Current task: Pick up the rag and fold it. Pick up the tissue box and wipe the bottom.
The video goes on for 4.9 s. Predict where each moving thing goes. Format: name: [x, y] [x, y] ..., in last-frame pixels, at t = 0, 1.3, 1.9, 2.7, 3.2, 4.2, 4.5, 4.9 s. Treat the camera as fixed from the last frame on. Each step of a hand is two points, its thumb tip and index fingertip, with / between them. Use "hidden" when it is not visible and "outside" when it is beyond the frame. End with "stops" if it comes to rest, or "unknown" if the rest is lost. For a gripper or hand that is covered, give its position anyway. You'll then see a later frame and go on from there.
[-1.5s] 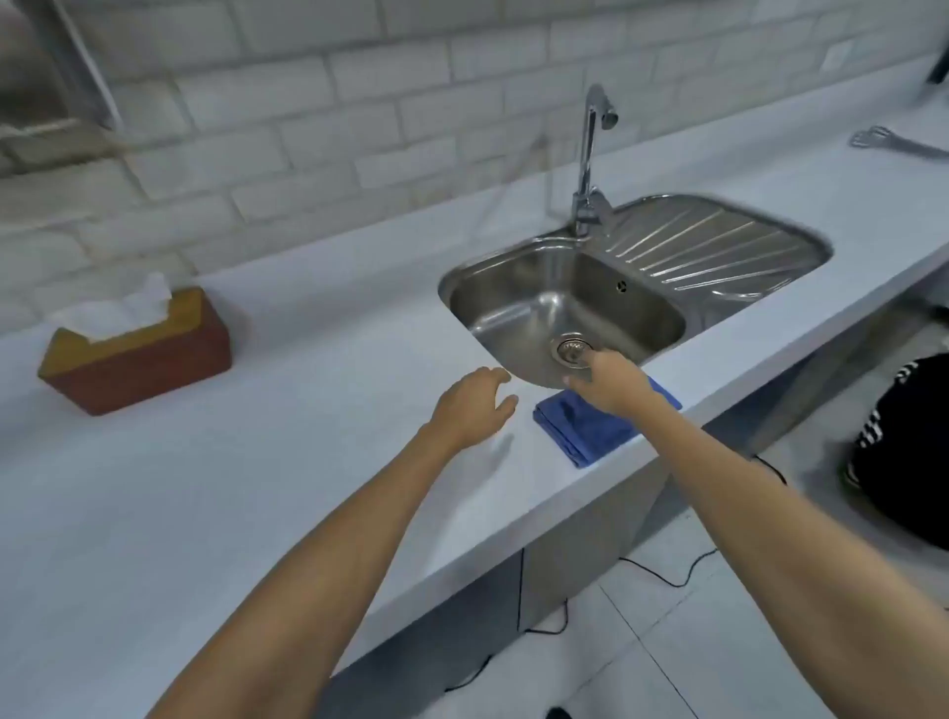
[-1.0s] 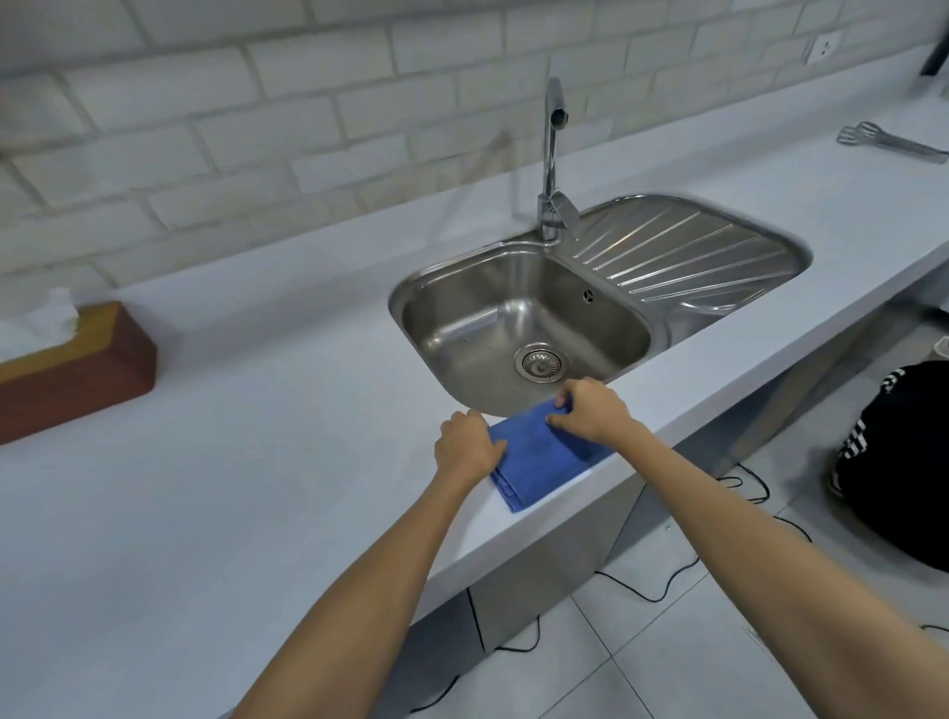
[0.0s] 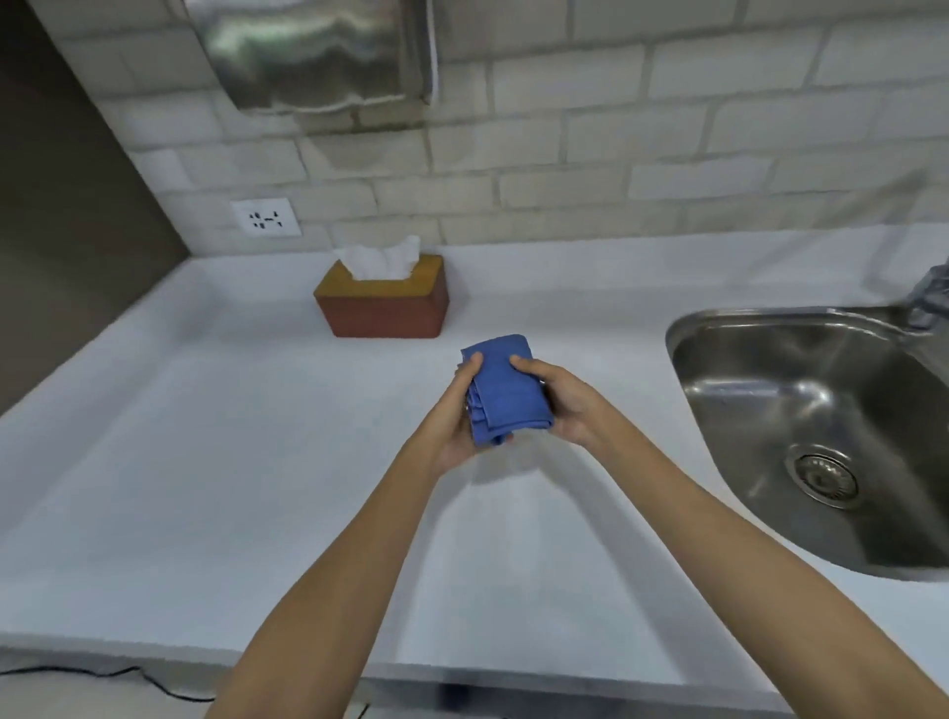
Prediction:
blue rag: [506, 388] [312, 301] [261, 346] [274, 328] [281, 316] [289, 335] [302, 330] [310, 306]
red-brown tissue box with yellow lid: [383, 297] [381, 301] [349, 350] [369, 338] stops
left hand: [488, 355]/[518, 374] [316, 282]/[321, 293] [278, 307]/[276, 332] [284, 304]/[291, 316] [294, 343]/[298, 307] [298, 332]/[274, 305] [319, 338]/[309, 315] [329, 317]/[321, 292]
right hand: [506, 363]/[492, 375] [418, 295]/[428, 290] [396, 306]/[414, 324] [406, 293]/[392, 314] [403, 301]/[397, 321] [409, 305]/[404, 319] [409, 303]/[405, 318] [412, 304]/[412, 320]

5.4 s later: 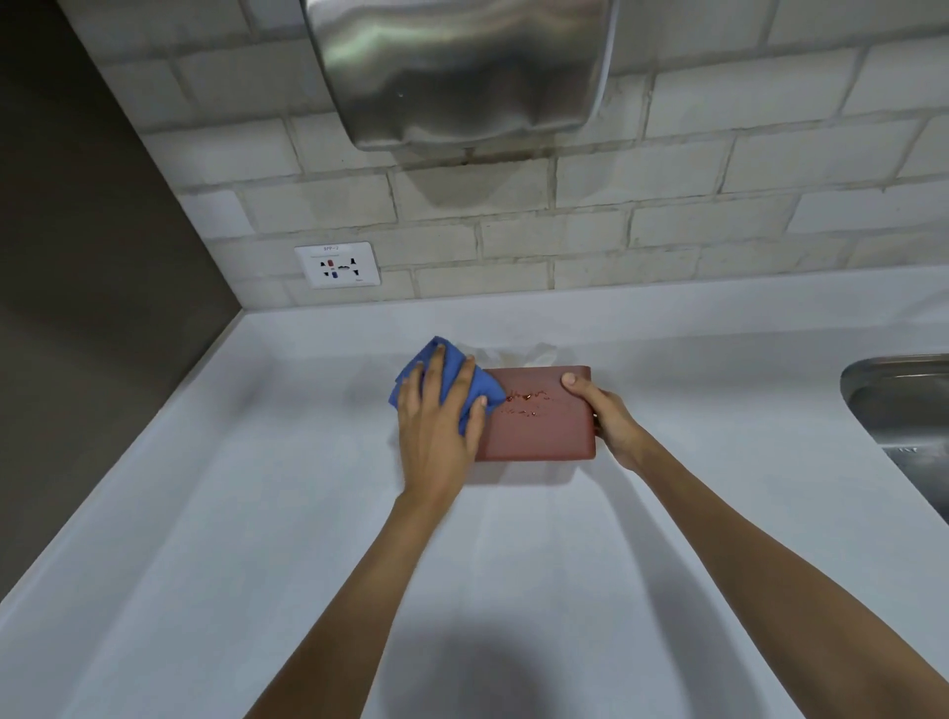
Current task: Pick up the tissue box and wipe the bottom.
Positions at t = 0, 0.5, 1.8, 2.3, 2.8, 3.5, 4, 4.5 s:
blue rag: [448, 384] [463, 387] [507, 439] [519, 427] [527, 399] [439, 388] [473, 392] [421, 430]
red-brown tissue box with yellow lid: [501, 414] [498, 412] [496, 411] [497, 410] [495, 410] [500, 404] [488, 397] [487, 413]
left hand: [474, 400]/[464, 366] [488, 403]/[484, 376] [526, 465]/[530, 434] [540, 451]/[544, 421] [544, 416]/[542, 378] [454, 393]/[421, 365] [480, 389]/[452, 371] [444, 421]/[425, 429]
right hand: [560, 377]/[547, 391] [560, 377]/[549, 389] [561, 372]/[550, 394] [561, 370]/[552, 396] [563, 367]/[548, 394] [562, 380]/[558, 394] [540, 381]/[562, 355] [480, 480]/[514, 407]

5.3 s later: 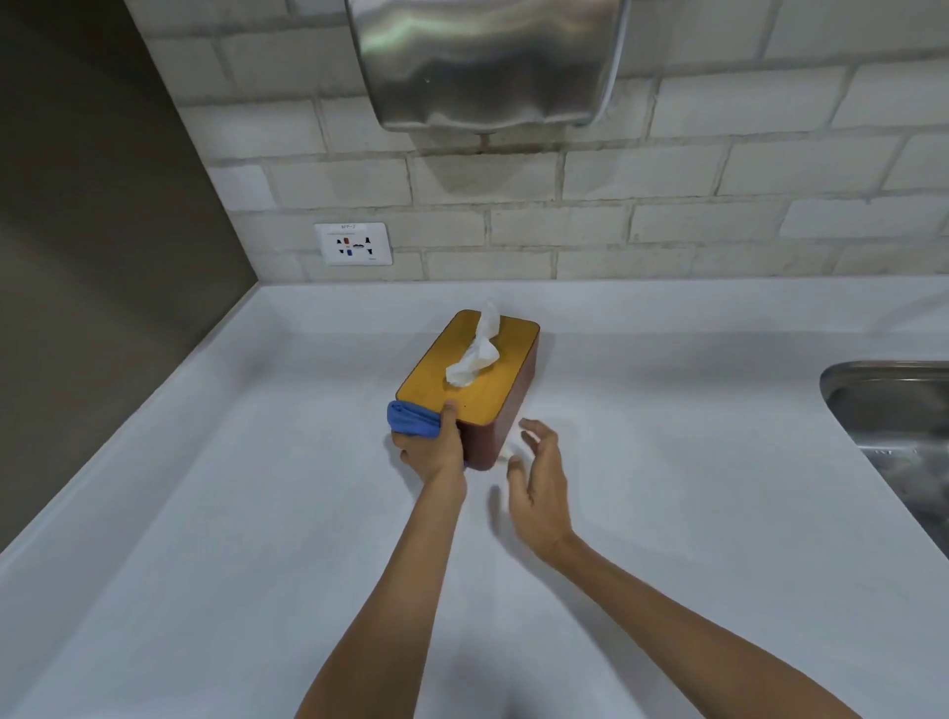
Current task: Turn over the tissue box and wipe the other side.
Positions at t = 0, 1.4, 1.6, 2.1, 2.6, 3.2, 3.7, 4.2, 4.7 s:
blue rag: [414, 420] [407, 404] [410, 394] [407, 344] [434, 343] [441, 339] [449, 343] [462, 343] [467, 344]
red-brown tissue box with yellow lid: [472, 385] [505, 394] [508, 388] [511, 381] stops
left hand: [454, 404]/[411, 422] [417, 353]/[421, 385] [421, 346]/[420, 378] [419, 336]/[427, 354] [445, 336]/[423, 311] [451, 342]/[433, 315] [466, 351]/[453, 323] [484, 361]/[478, 331] [491, 361]/[485, 331]
right hand: [515, 460]/[518, 426] [564, 340]/[581, 360] [571, 334]/[577, 372] [563, 333]/[545, 355] [561, 346]/[538, 363] [558, 346]/[543, 364] stops

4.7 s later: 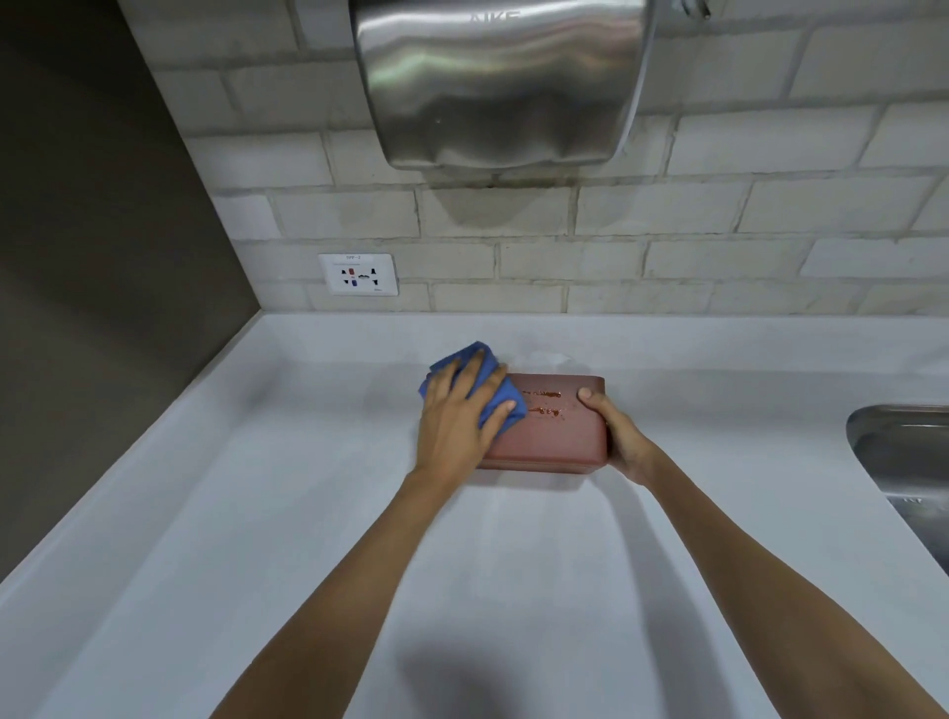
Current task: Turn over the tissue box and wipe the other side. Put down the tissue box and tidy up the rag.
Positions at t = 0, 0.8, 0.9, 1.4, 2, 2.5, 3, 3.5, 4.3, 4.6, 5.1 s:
blue rag: [474, 388] [491, 431] [492, 404] [448, 400] [533, 404] [474, 407] [451, 408] [511, 497] [696, 521] [886, 624] outside
red-brown tissue box with yellow lid: [516, 421] [508, 421] [505, 420] [505, 419] [502, 408] [507, 400] [514, 406] stops
left hand: [499, 407]/[493, 374] [521, 452]/[517, 419] [523, 423]/[516, 391] [474, 400]/[454, 372] [580, 415]/[550, 381] [505, 398]/[461, 405] [470, 413]/[447, 414] [509, 479]/[541, 493] [727, 572]/[715, 569] outside outside
right hand: [573, 391]/[557, 405] [570, 394]/[557, 408] [566, 395]/[555, 407] [567, 397]/[562, 409] [575, 389]/[576, 396] [530, 413]/[550, 395] [513, 470]/[532, 424] [511, 527]/[517, 494] [919, 567]/[893, 577] outside outside

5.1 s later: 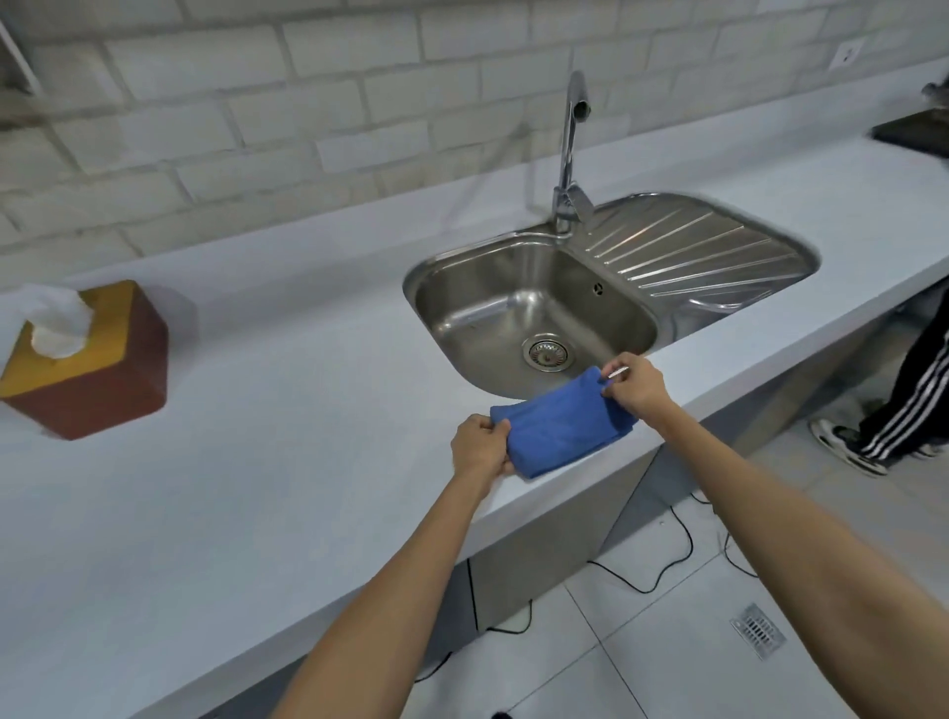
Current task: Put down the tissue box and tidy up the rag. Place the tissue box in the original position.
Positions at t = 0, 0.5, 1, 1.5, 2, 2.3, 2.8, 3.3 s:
blue rag: [564, 424] [560, 425] [595, 416] [595, 416] hidden hidden hidden hidden
red-brown tissue box with yellow lid: [86, 360] [86, 360] [86, 360] [86, 358] [115, 358] [117, 358] [113, 334] [109, 331]
left hand: [501, 421]/[500, 431] [528, 449]/[515, 420] [314, 374]/[295, 368] [32, 388]/[33, 423] [70, 368]/[87, 404] [5, 373]/[6, 383] outside outside
right hand: [610, 391]/[600, 380] [594, 392]/[589, 376] [382, 361]/[386, 347] [129, 330]/[153, 334] [117, 305]/[159, 303] [133, 284]/[176, 279] [142, 298]/[162, 290] [134, 305]/[157, 292]

